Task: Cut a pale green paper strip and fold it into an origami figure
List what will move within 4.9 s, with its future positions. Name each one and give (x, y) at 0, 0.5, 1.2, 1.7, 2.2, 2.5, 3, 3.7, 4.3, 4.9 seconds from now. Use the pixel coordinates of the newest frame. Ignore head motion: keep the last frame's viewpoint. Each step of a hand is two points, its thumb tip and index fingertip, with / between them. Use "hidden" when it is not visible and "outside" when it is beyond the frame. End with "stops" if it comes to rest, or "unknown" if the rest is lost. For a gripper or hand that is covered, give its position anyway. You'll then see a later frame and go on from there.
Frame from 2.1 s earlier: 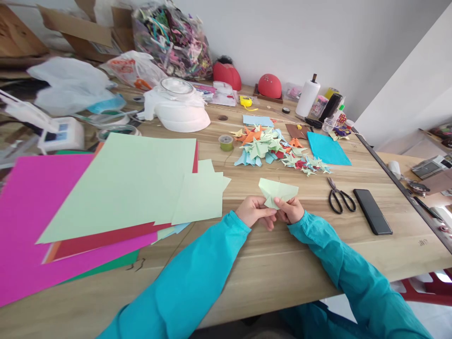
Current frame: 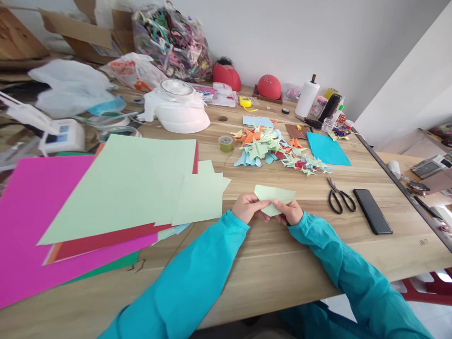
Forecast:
left hand: (274, 203)/(273, 205) (270, 195)/(266, 207) (265, 189)/(268, 209) (280, 206)/(276, 212) (284, 212)/(278, 219) (284, 214)/(277, 220) (282, 208)/(275, 217) (275, 201)/(265, 213) (276, 199)/(263, 211) (278, 201)/(266, 217)
right hand: (272, 201)/(273, 212) (272, 201)/(273, 211) (267, 211)/(268, 211) (275, 199)/(273, 205) (271, 203)/(274, 208) (279, 192)/(277, 209) (275, 196)/(275, 208) (266, 214)/(270, 221) (267, 210)/(270, 217) (269, 210)/(270, 217)

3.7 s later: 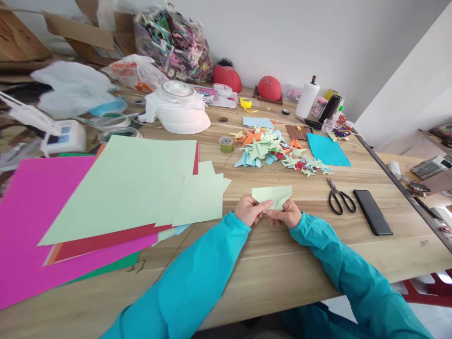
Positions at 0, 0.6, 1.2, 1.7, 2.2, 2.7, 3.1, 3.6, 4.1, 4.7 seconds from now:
left hand: (276, 202)/(265, 214) (276, 199)/(263, 211) (278, 201)/(266, 218) (276, 200)/(263, 219) (256, 184)/(260, 208) (272, 200)/(265, 208) (279, 208)/(270, 221) (279, 209)/(272, 218) (279, 207)/(270, 217) (282, 212)/(273, 221)
right hand: (266, 214)/(270, 222) (268, 211)/(270, 218) (269, 211)/(270, 217) (269, 211)/(272, 218) (271, 212)/(273, 220) (273, 203)/(273, 212) (275, 199)/(275, 210) (284, 190)/(278, 210) (278, 195)/(277, 211) (273, 203)/(275, 215)

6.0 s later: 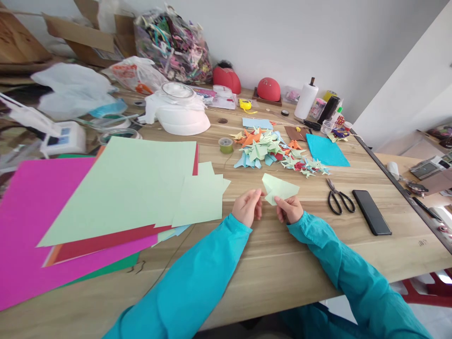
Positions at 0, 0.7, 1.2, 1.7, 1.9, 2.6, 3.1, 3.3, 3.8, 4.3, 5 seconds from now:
folded pale green paper: (278, 189) (273, 187) (271, 213) (270, 205) (270, 205) (269, 206) (268, 214) (268, 207) (269, 207) (271, 203) (268, 199)
left hand: (261, 191)/(265, 198) (262, 194)/(264, 192) (268, 203)/(267, 205) (271, 201)/(265, 195) (271, 202)/(264, 196) (268, 197)/(265, 196) (271, 200)/(268, 201) (265, 190)/(269, 193) (268, 197)/(265, 196) (267, 203)/(269, 191) (266, 199)/(266, 192)
right hand: (275, 196)/(278, 215) (286, 191)/(281, 211) (279, 194)/(275, 195) (273, 199)/(275, 199) (274, 199)/(275, 200) (274, 198)/(274, 199) (270, 204)/(268, 204) (273, 199)/(272, 201) (272, 200)/(272, 201) (275, 196)/(274, 196) (274, 200)/(272, 194)

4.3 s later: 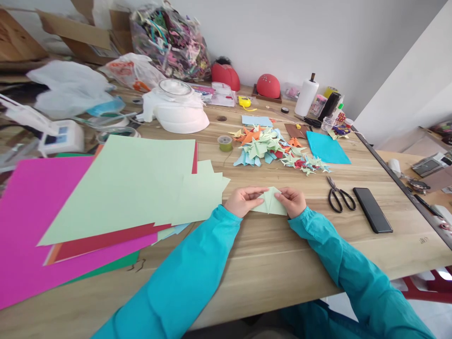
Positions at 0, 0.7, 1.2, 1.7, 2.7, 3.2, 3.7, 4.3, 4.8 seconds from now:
left hand: (267, 201)/(269, 190) (266, 197)/(266, 190) (266, 199)/(267, 192) (269, 198)/(268, 194) (271, 202)/(269, 200) stops

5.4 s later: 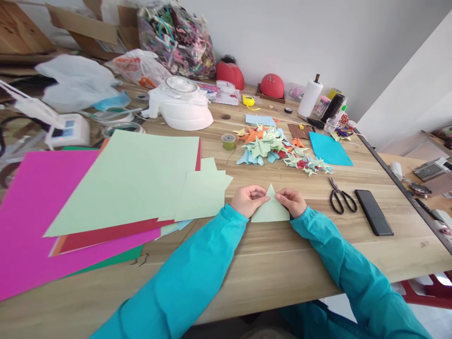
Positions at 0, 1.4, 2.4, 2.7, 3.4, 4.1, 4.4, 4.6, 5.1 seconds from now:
folded pale green paper: (271, 207) (273, 206) (272, 210) (272, 211) (270, 216) stops
left hand: (273, 200)/(266, 195) (274, 201)/(272, 203) (278, 203)/(270, 207) (277, 203)/(271, 206) (278, 202)/(270, 207) (267, 186)/(273, 199) (275, 195)/(270, 202) (272, 191)/(272, 199) (274, 195)/(269, 200)
right hand: (276, 196)/(276, 199) (275, 195)/(281, 202) (274, 198)/(280, 204) (274, 200)/(280, 205) (270, 206)/(279, 210) stops

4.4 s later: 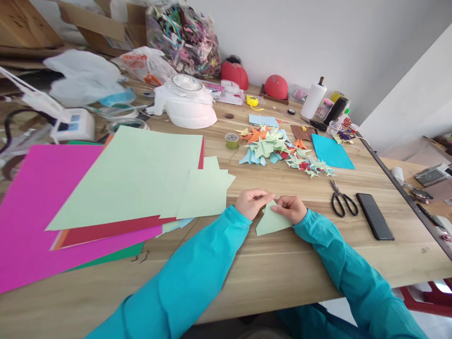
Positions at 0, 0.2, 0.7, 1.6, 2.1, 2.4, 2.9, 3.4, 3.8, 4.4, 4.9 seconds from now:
folded pale green paper: (271, 219) (271, 219) (271, 220) (274, 212) (273, 212) (274, 214) (275, 209) (273, 214) (274, 214) (278, 214) (279, 217)
left hand: (278, 196)/(272, 203) (274, 192)/(274, 200) (277, 196)/(271, 201) (278, 202)/(275, 197) (278, 207)/(275, 198) (280, 208)/(274, 200) (276, 204)/(274, 195) (278, 210)/(275, 202) (276, 209)/(275, 201) (275, 208)/(277, 200) (278, 210)/(276, 201)
right hand: (272, 208)/(281, 212) (271, 209)/(280, 212) (271, 210)/(280, 213) (276, 201)/(282, 208) (273, 205)/(277, 207) (275, 205)/(280, 207) (279, 199)/(281, 204) (276, 202)/(278, 207) (278, 202)/(278, 207) (281, 201)/(284, 208) (276, 203)/(275, 211)

